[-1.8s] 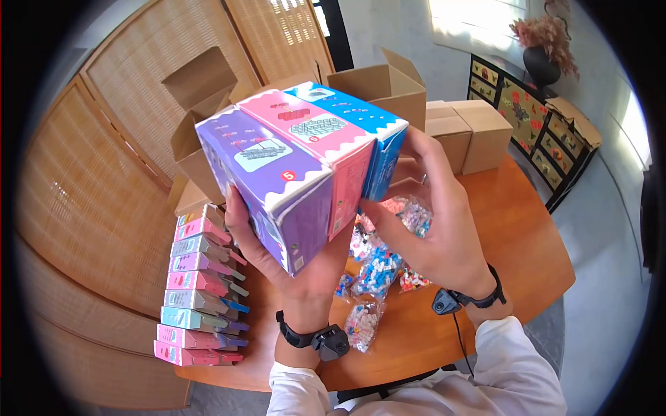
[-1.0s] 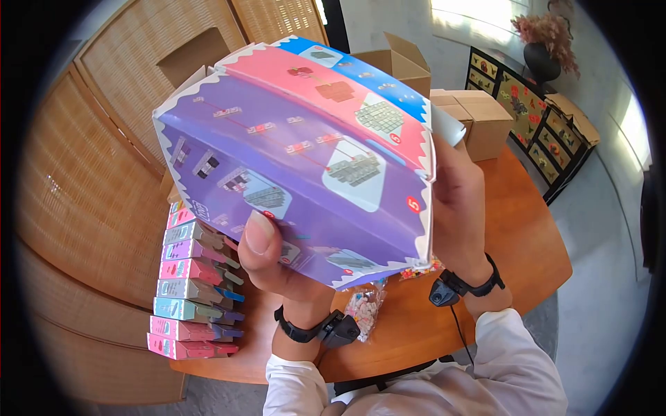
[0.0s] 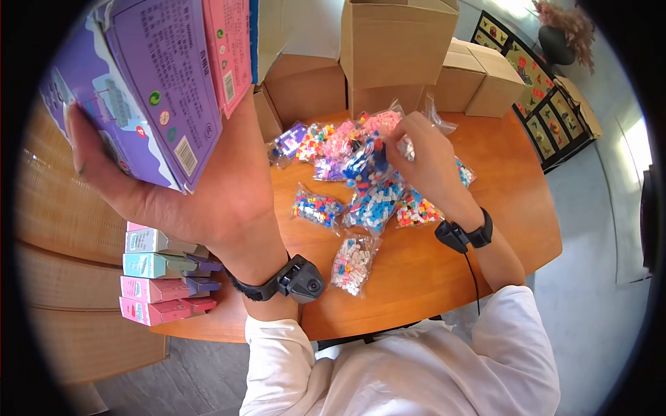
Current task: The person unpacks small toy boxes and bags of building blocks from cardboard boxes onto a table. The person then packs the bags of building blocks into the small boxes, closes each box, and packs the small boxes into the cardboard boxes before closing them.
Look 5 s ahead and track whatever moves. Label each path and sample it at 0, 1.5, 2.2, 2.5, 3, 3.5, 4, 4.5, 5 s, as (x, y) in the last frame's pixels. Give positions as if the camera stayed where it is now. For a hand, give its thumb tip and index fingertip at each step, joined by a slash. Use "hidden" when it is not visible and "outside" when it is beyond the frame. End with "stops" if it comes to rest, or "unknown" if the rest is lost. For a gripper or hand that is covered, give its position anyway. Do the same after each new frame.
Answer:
bunch of purple, pink and blue toy boxes: (156, 83) (298, 39) (182, 67) (177, 63) (240, 49) (316, 45) (336, 51) (223, 45) (319, 75)
bag of mostly dark blue blocks: (366, 164) (363, 184) stops
bag of mostly white blocks: hidden hidden (451, 105) (449, 138) (445, 146) stops
bag of yellow, black and red blocks: hidden hidden hidden hidden hidden hidden hidden (425, 97) (477, 158)
left hand: (61, 130)/(102, 47) (203, 77)/(226, 31) (83, 110)/(125, 43) (77, 114)/(127, 39) (190, 71)/(179, 31) (232, 46)/(282, 7) (195, 65)/(247, 18) (117, 112)/(153, 48) (274, 171)/(211, 163)
right hand: (390, 143)/(398, 134) (402, 96)/(412, 42) (489, 111)/(486, 115) (469, 142)/(471, 146) (464, 132)/(463, 115) (413, 120)/(425, 40) (424, 132)/(428, 53) (479, 123)/(467, 113) (492, 156)/(493, 159)

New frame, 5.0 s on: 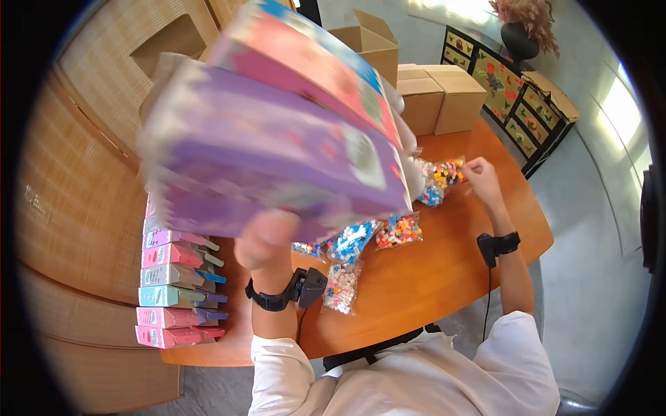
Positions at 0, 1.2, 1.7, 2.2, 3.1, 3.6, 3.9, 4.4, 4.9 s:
bunch of purple, pink and blue toy boxes: (286, 130) (239, 246) (232, 232) stops
small cardboard box: (418, 99) (418, 99) (418, 99) (417, 101) (414, 105) (420, 93) (410, 91) stops
left hand: (261, 211)/(211, 208) (282, 327)/(207, 305) (279, 311)/(241, 292) (282, 310)/(248, 290) (409, 232)/(424, 190) (419, 122)/(410, 98) (421, 122)/(408, 99) (424, 118)/(412, 93) (420, 123)/(410, 96)
right hand: (461, 168)/(464, 170) (257, 281)/(203, 234) (232, 258)/(197, 225) (280, 105)/(269, 78) (420, 94)/(391, 71) (424, 35)/(420, 28) (407, 71)/(406, 72) (396, 70)/(396, 67) (410, 74)/(409, 70)

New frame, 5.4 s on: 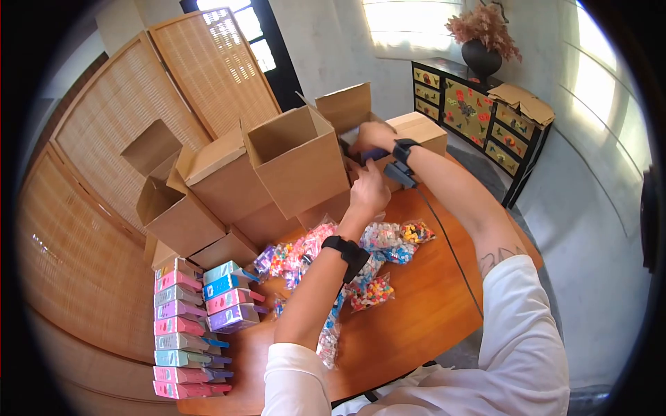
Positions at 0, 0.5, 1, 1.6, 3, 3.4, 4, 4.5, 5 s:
small cardboard box: (362, 151) (372, 171) stops
dark blue toy box: (366, 149) (390, 200) (266, 235) (261, 240) (250, 328) (234, 329) (243, 328) stops
bag of black, white and pink blocks: hidden hidden hidden (331, 215) (360, 229) stops
left hand: (379, 186)/(367, 159) (370, 197)/(341, 158) (215, 241)/(232, 224) (222, 256)/(228, 233) (336, 397)/(327, 385) (334, 397)/(329, 371) (314, 365)/(308, 339) (331, 340)/(317, 308) (312, 332)/(307, 305)
right hand: (350, 155)/(366, 145) (406, 174)/(383, 182) (303, 227)/(294, 200) (334, 228)/(326, 203) (236, 345)/(223, 324) (235, 338)/(222, 319) (366, 141)/(374, 139) (340, 150)/(342, 143) (317, 158)/(320, 151)

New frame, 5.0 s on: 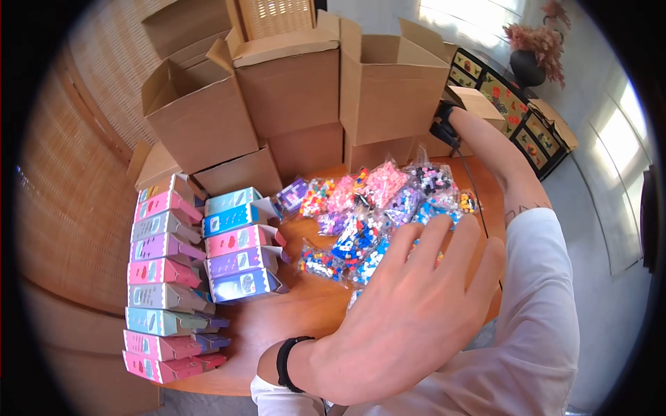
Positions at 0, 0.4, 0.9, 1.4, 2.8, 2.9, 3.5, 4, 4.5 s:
bunch of pink, brown and blue toy boxes: hidden (445, 104) (540, 69) (421, 126) (417, 143) (408, 140) (253, 134) (377, 166) (385, 171)
left hand: (469, 292)/(477, 253) (459, 292)/(468, 263) (512, 241)/(479, 131) (400, 162)/(349, 94) (435, 224)/(318, 59) (422, 218)/(318, 61) (145, 202)/(145, 136) (350, 222)/(293, 78) (296, 235)/(274, 111)
right hand: (384, 94)/(387, 89) (414, 78)/(416, 75) (564, 60)/(543, 49) (473, 152)/(482, 82) (459, 202)/(447, 146) (463, 188)/(452, 162) (396, 176)/(400, 167) (448, 155)/(455, 97) (466, 219)/(480, 89)

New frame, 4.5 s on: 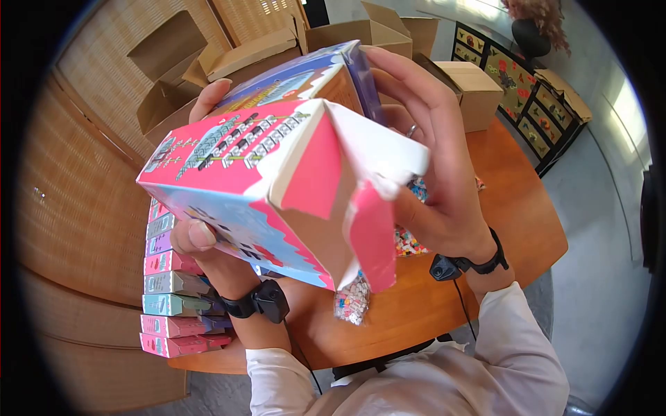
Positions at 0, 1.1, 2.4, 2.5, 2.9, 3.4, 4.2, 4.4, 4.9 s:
bunch of pink, brown and blue toy boxes: (276, 161) (275, 195) (281, 184) (284, 180) (270, 185) (279, 169) (253, 159) (270, 162) (277, 174)
left hand: (203, 220)/(217, 124) (247, 147)/(240, 122) (238, 236)/(241, 194) (248, 233)/(245, 194) (222, 233)/(210, 185) (177, 250)/(168, 184) (175, 232)/(142, 201) (200, 231)/(156, 199) (211, 214)/(166, 191)
right hand: (355, 197)/(376, 56) (323, 277)/(375, 84) (334, 216)/(391, 90) (337, 215)/(392, 92) (364, 197)/(364, 154) (420, 166)/(412, 153) (419, 117)/(421, 85) (379, 188)/(394, 75) (400, 154)/(397, 78)

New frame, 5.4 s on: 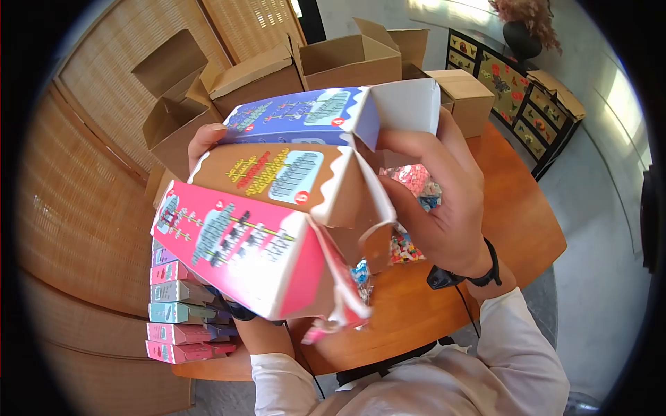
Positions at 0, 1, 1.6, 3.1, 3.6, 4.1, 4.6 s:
bunch of pink, brown and blue toy boxes: (281, 192) (319, 232) (273, 353) (253, 322) stops
left hand: (245, 229)/(196, 209) (266, 310)/(258, 222) (293, 385)/(251, 340) (256, 362)/(246, 359) (280, 355)/(271, 350) (303, 324)/(294, 317) (297, 328)/(291, 321)
right hand: (380, 168)/(377, 139) (478, 167)/(486, 165) (301, 379)/(246, 337) (469, 91)/(466, 78) (486, 88)/(491, 86) (494, 87)/(493, 84) (492, 82)/(489, 84)

